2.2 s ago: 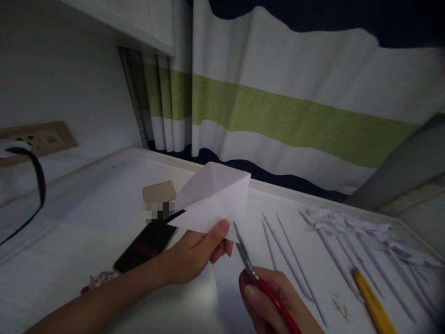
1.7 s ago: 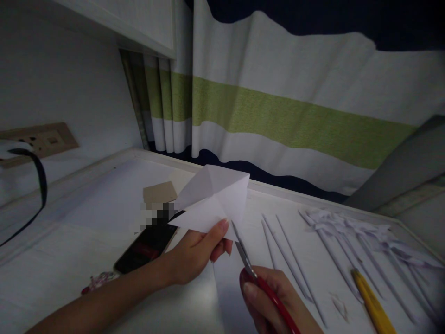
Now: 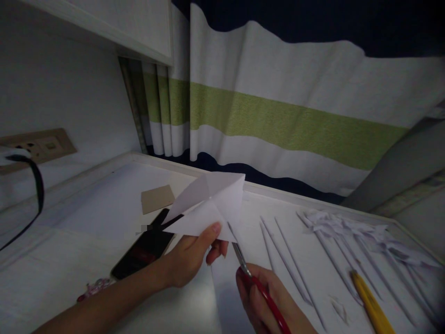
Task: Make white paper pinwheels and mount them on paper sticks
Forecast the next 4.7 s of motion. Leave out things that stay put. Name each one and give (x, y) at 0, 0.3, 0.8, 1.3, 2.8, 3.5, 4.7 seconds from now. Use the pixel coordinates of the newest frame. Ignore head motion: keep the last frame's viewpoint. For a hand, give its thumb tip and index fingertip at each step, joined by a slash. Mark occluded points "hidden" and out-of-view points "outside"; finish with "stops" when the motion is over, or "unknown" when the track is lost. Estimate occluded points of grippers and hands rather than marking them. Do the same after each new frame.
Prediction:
creased white paper square: (211, 201) (212, 203) (213, 204) (215, 205) (220, 212) stops
left hand: (219, 222)/(217, 258) (219, 223)/(214, 258) (219, 225)/(214, 260) (220, 228)/(212, 263) (225, 234)/(213, 268) (227, 236)/(213, 273) (228, 236)/(215, 273)
right hand: (249, 285)/(248, 301) (257, 301)/(242, 297) (230, 260)/(237, 285) (231, 261)/(238, 290) (240, 262)/(241, 289) (250, 273)/(240, 295) (232, 304)/(249, 307)

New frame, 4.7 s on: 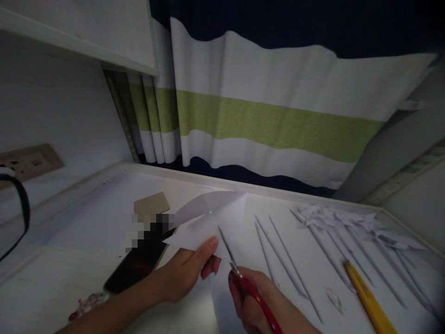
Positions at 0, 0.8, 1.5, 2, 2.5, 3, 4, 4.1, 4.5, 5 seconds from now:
left hand: (217, 238)/(206, 275) (218, 236)/(204, 276) (219, 241)/(205, 279) (219, 241)/(204, 280) (221, 241)/(205, 277) (219, 243)/(205, 278) (221, 247)/(202, 280) (220, 248)/(201, 278) (209, 234)/(210, 243) (209, 231)/(210, 240)
right hand: (222, 304)/(240, 306) (223, 281)/(230, 293) (255, 310)/(231, 303) (235, 315)/(237, 307) (220, 299)/(229, 299) (223, 274)/(225, 289) (224, 289)/(230, 295) (229, 308)/(234, 303) (234, 314)/(234, 304) (226, 266)/(231, 290)

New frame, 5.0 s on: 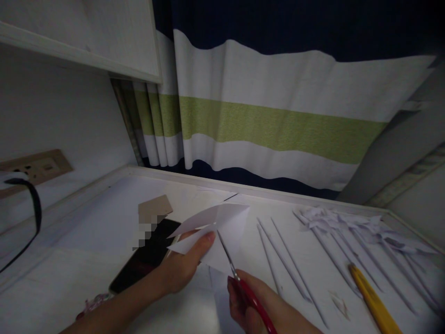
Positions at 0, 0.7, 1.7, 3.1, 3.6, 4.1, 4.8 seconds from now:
creased white paper square: (215, 226) (217, 228) (218, 229) (216, 229) (216, 229) (237, 275) (232, 278)
red-handled scissors: (238, 280) (242, 282) (242, 282) hidden hidden (315, 238) (277, 256)
left hand: (211, 232)/(213, 241) (213, 232)/(215, 237) (213, 233)/(215, 237) (213, 233)/(212, 245) (210, 229)/(213, 239) (231, 267)/(237, 269) (232, 276)/(233, 293)
right hand: (228, 267)/(234, 292) (243, 297)/(239, 312) (238, 287)/(234, 310) unknown

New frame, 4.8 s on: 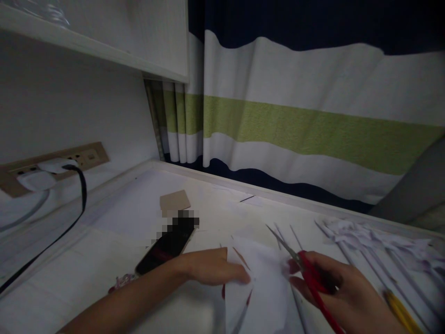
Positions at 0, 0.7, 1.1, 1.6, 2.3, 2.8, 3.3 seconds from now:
creased white paper square: (254, 281) (263, 241) (261, 243) (244, 220) (228, 202) (231, 205) (231, 206)
red-handled scissors: (305, 267) (340, 257) (331, 256) (312, 264) (267, 286) stops
left hand: (257, 280)/(257, 297) (271, 279)/(272, 316) (260, 281)/(249, 304) (250, 249)/(255, 285) (235, 227)/(242, 256) (237, 232)/(235, 269) (237, 232)/(235, 269)
right hand: (290, 283)/(290, 278) (303, 254)/(310, 253) (297, 254)/(306, 256) (311, 271)/(292, 266) (260, 302)/(266, 311) (263, 293)/(267, 314) (264, 292)/(266, 317)

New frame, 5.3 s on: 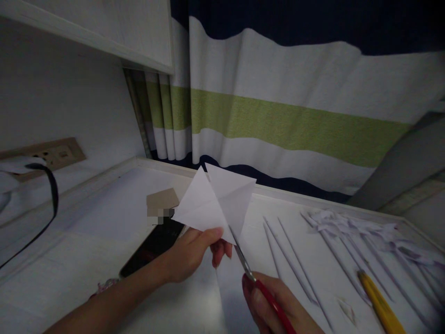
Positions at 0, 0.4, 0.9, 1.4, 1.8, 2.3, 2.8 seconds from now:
left hand: (222, 227)/(226, 260) (218, 222)/(216, 255) (218, 223)/(210, 258) (222, 227)/(210, 262) (225, 231)/(213, 265) stops

